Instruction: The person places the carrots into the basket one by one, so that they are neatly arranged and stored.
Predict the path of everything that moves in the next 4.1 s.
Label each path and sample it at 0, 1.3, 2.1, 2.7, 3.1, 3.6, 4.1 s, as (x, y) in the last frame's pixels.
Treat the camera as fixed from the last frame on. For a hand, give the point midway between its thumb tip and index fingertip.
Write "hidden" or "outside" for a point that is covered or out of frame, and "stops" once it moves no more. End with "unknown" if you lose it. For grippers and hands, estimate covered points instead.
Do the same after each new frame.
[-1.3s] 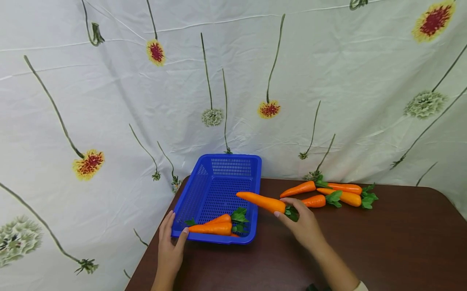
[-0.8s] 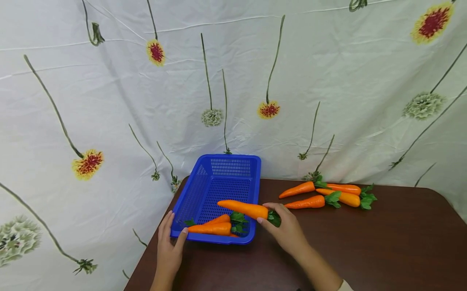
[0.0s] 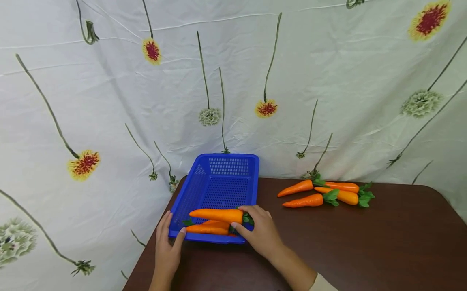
light orange toy carrot: (223, 215) (214, 229) stops
right hand: (225, 216) (216, 212) (224, 207) (247, 199) (264, 193) (285, 192) (299, 190)

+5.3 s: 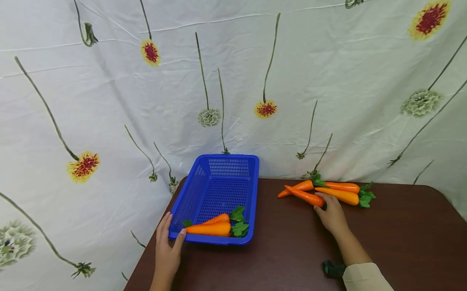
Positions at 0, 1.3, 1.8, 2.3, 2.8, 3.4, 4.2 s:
dark orange toy carrot: (309, 198) (299, 185) (285, 185) (266, 191) (245, 199) (221, 208) (207, 212)
right hand: (305, 200) (294, 189) (279, 189) (263, 195) (243, 202) (220, 211) (207, 213)

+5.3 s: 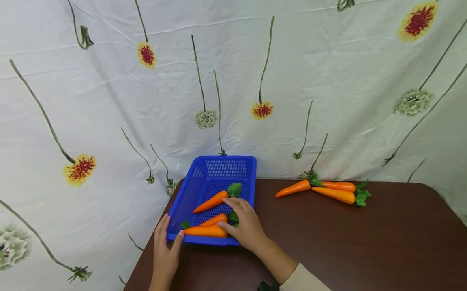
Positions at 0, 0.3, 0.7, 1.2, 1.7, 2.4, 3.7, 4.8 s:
right hand: (211, 211) (220, 206) (231, 204) (252, 199) (271, 193) (286, 185) (289, 187) (291, 185)

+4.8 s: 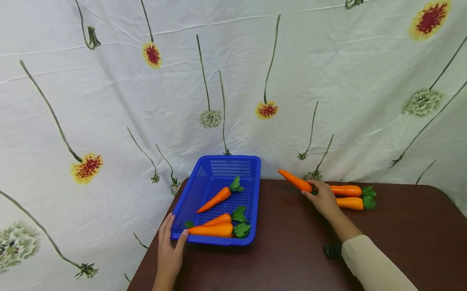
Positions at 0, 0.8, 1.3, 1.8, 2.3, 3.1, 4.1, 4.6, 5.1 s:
orange toy carrot: (299, 183) (292, 179) (277, 186) (263, 193) (244, 197) (213, 212) (213, 211) (221, 205) (221, 205)
right hand: (295, 185) (288, 183) (275, 187) (263, 193) (245, 199) (214, 211) (212, 209) (214, 207) (221, 205)

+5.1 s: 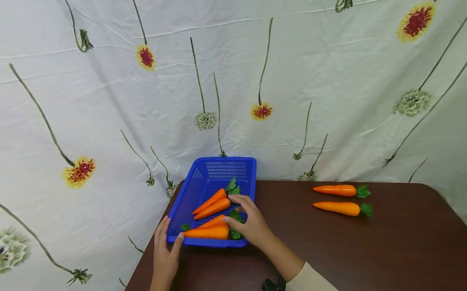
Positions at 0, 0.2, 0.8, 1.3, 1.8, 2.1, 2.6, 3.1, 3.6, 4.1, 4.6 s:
light orange toy carrot: (343, 209) (343, 209) (343, 209) (343, 209) (343, 209) (343, 209) (343, 209) (341, 209) (344, 218) (344, 217) (339, 213)
right hand: (217, 207) (223, 206) (244, 202) (265, 199) (289, 197) (305, 196) (327, 197) (340, 200) (336, 207) (334, 208) (335, 211)

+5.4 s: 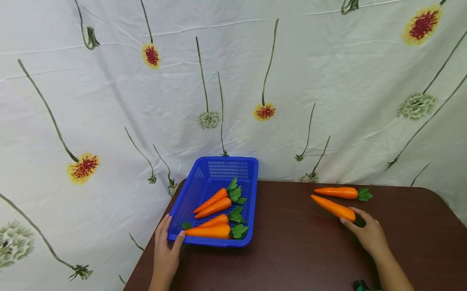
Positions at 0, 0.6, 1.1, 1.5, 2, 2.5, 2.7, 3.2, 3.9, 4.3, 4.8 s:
light orange toy carrot: (339, 209) (326, 205) (311, 204) (299, 207) (281, 207) (259, 209) (251, 210) (231, 212) (220, 210) (219, 210) (211, 222)
right hand: (336, 211) (323, 205) (308, 205) (297, 208) (278, 209) (257, 211) (249, 212) (230, 214) (219, 209) stops

